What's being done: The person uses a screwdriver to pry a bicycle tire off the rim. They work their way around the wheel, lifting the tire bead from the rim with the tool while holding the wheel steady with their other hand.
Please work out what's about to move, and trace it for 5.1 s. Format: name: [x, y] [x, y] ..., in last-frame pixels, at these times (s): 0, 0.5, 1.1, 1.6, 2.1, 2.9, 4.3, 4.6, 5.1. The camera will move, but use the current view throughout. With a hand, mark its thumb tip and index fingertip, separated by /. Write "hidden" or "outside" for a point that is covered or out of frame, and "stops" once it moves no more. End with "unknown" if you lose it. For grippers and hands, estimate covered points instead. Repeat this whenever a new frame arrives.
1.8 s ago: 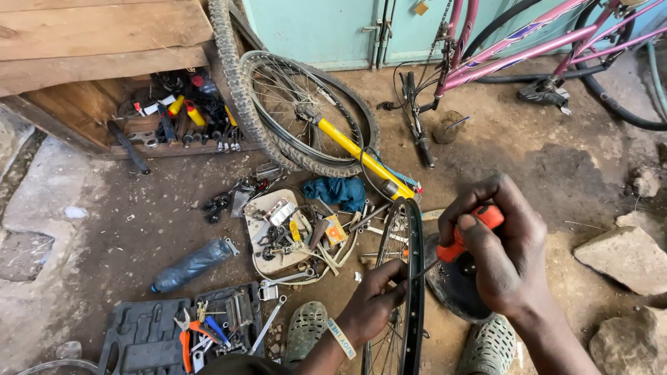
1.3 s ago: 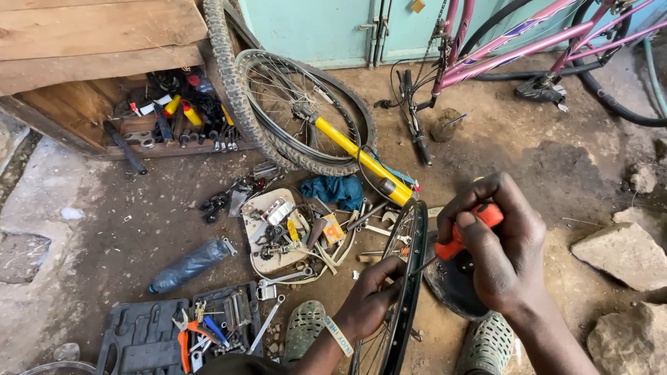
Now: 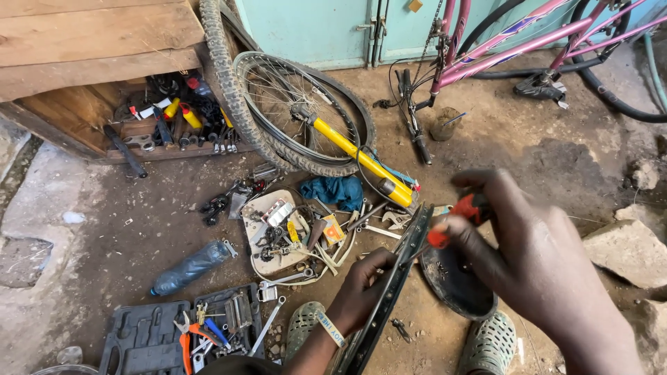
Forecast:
orange-handled screwdriver: [443, 231] [451, 245] [404, 267] [405, 273] [404, 267] [422, 262] [505, 314] [446, 323] [427, 297]
black spoked wheel without tire: [379, 304] [378, 306] [369, 318] [362, 321] [365, 323] [367, 326] [373, 323] [371, 319] [388, 307]
left hand: [404, 273]/[408, 274] [401, 275]/[397, 271] [389, 287]/[388, 284] [390, 284]/[387, 280] [390, 284]/[389, 279] [394, 287]/[392, 284] [393, 291]/[399, 283] [389, 295]/[385, 297] [403, 297]/[412, 296]
right hand: [451, 223]/[463, 188] [461, 239]/[478, 228] [394, 258]/[434, 251] [391, 271]/[436, 265] [405, 289]/[396, 235] [404, 279]/[450, 253] [493, 232]/[516, 277] [437, 261]/[422, 266] [415, 245]/[430, 267]

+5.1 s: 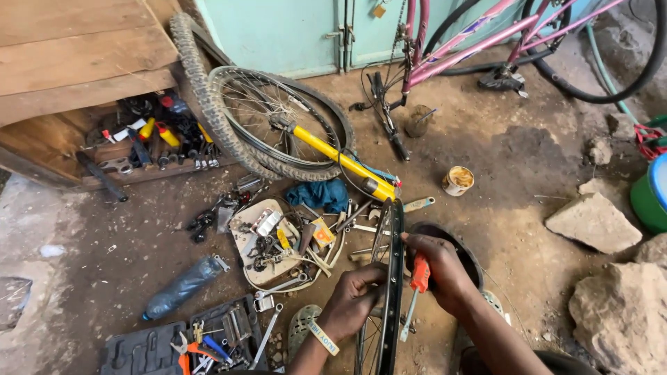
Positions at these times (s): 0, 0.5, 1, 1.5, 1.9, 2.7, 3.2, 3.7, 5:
black spoked wheel without tire: [384, 297] [394, 298] [398, 297] [398, 296] stops
left hand: [397, 285]/[405, 284] [398, 299]/[394, 297] [407, 292]/[412, 292] [397, 302]/[398, 295] [409, 296]/[415, 300] [410, 295]/[415, 298] [399, 300]/[392, 294] [404, 296]/[405, 297] [407, 298]/[405, 294]
right hand: [402, 236]/[418, 255] [404, 243]/[426, 262] [409, 241]/[431, 260] [407, 245]/[426, 259] [410, 245]/[422, 259] [413, 243]/[426, 260] [406, 244]/[425, 264] [411, 244]/[427, 258] [411, 243]/[429, 259]

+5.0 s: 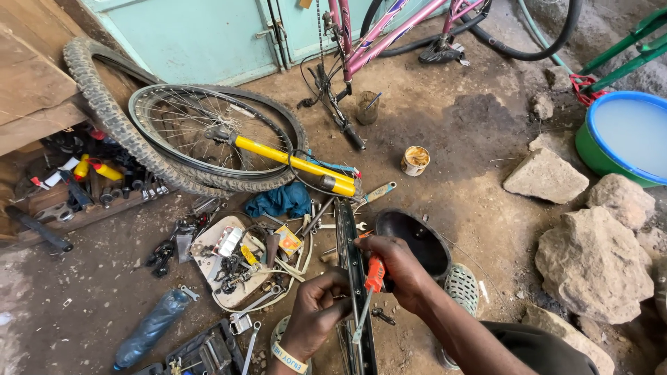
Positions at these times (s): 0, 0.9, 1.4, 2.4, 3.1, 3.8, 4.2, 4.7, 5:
orange-handled screwdriver: [373, 282] [373, 285] [375, 283] [393, 354] [397, 361] [424, 281] [417, 265] [424, 224] [403, 291]
black spoked wheel without tire: [354, 297] [355, 297] [356, 297] [351, 303] [345, 337] [341, 318] [333, 280] [337, 301] [345, 309]
left hand: [359, 301]/[356, 298] [360, 303]/[353, 298] [360, 299]/[358, 299] [355, 303]/[353, 298] [364, 307]/[358, 301] [336, 284]/[351, 291] [329, 278]/[336, 262] [340, 274]/[348, 273] [346, 277]/[363, 272]
right hand: [357, 243]/[376, 256] [355, 245]/[374, 259] [357, 243]/[377, 258] [364, 299]/[372, 294] [372, 312]/[367, 308] [430, 282]/[425, 290] [424, 268]/[418, 273] [418, 196]/[405, 202] [375, 240]/[367, 255]

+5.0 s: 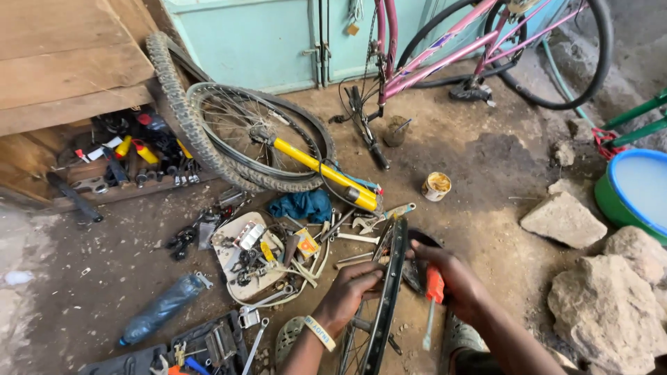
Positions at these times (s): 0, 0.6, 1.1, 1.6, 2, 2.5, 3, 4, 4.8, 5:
orange-handled screwdriver: [434, 294] [403, 276] [412, 275] [422, 246] [436, 234] [430, 286] [422, 283] [432, 286] [441, 287] [438, 286]
black spoked wheel without tire: [375, 304] [380, 289] [389, 292] [392, 291] [389, 292] [386, 291] [384, 291] [397, 290] [400, 283] [397, 281]
left hand: [380, 274]/[395, 272] [391, 290]/[380, 285] [397, 290]/[391, 290] [397, 291]/[398, 288] [399, 293]/[403, 287] [388, 300]/[386, 297] [393, 291]/[391, 290] [402, 294]/[396, 293] [401, 298]/[397, 298] [410, 297]/[399, 294]
right hand: [412, 243]/[402, 256] [386, 240]/[400, 253] [396, 238]/[411, 250] [416, 215]/[413, 228] [441, 216]/[446, 214] [387, 236]/[407, 257] [387, 234]/[405, 249] [399, 238]/[414, 253] [407, 240]/[419, 251] [405, 239]/[420, 251]

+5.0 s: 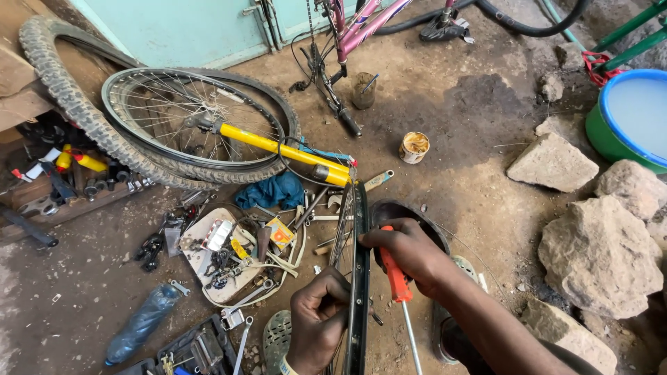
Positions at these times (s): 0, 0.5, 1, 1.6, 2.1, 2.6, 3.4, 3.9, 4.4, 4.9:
orange-handled screwdriver: [400, 290] [402, 288] [388, 288] [387, 288] [385, 287] [385, 288] [385, 288] [407, 292] [379, 317] [393, 206]
black spoked wheel without tire: [351, 292] [356, 291] [353, 299] [351, 302] [346, 304] [345, 301] [342, 301] [340, 305] [337, 308] [333, 315]
left hand: [368, 309]/[353, 310] [362, 309]/[369, 309] [353, 307]/[345, 308] [356, 301]/[355, 302] [361, 296]/[350, 294] [360, 299]/[345, 305] [361, 299]/[345, 306] [362, 288]/[346, 289] [346, 287]/[346, 286] [355, 291]/[350, 289]
right hand: [360, 237]/[377, 250] [363, 238]/[376, 248] [359, 235]/[367, 243] [355, 235]/[369, 247] [355, 234]/[374, 247] [351, 236]/[372, 248] [350, 235]/[361, 251] [363, 247]/[365, 254] [344, 283]/[359, 280] [375, 154]/[405, 147]

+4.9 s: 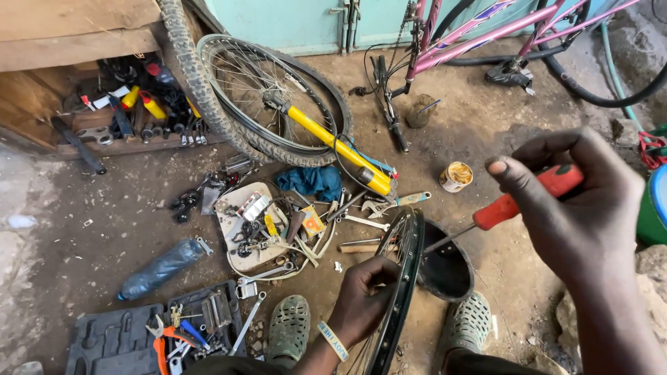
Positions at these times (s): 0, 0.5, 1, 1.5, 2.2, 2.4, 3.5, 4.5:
orange-handled screwdriver: [496, 211] [462, 225] [444, 232] [458, 228] [446, 233] [440, 233] [433, 267] [446, 307]
black spoked wheel without tire: [386, 302] [384, 303] [379, 302] [381, 305] [381, 305] [381, 306] [382, 334] [373, 348]
left hand: [413, 285]/[406, 282] [411, 278]/[405, 276] [405, 278]/[399, 276] [405, 279]/[400, 275] [407, 278]/[401, 276] [406, 278]/[401, 276] [417, 297]/[409, 294] [416, 307]/[412, 306]
right hand: [493, 161]/[526, 161] [446, 184]/[470, 185] [440, 196]/[455, 191] [456, 206]/[473, 213] [443, 223]/[462, 210] [463, 234]/[450, 189] [429, 271]/[426, 264] [431, 301]/[483, 292]

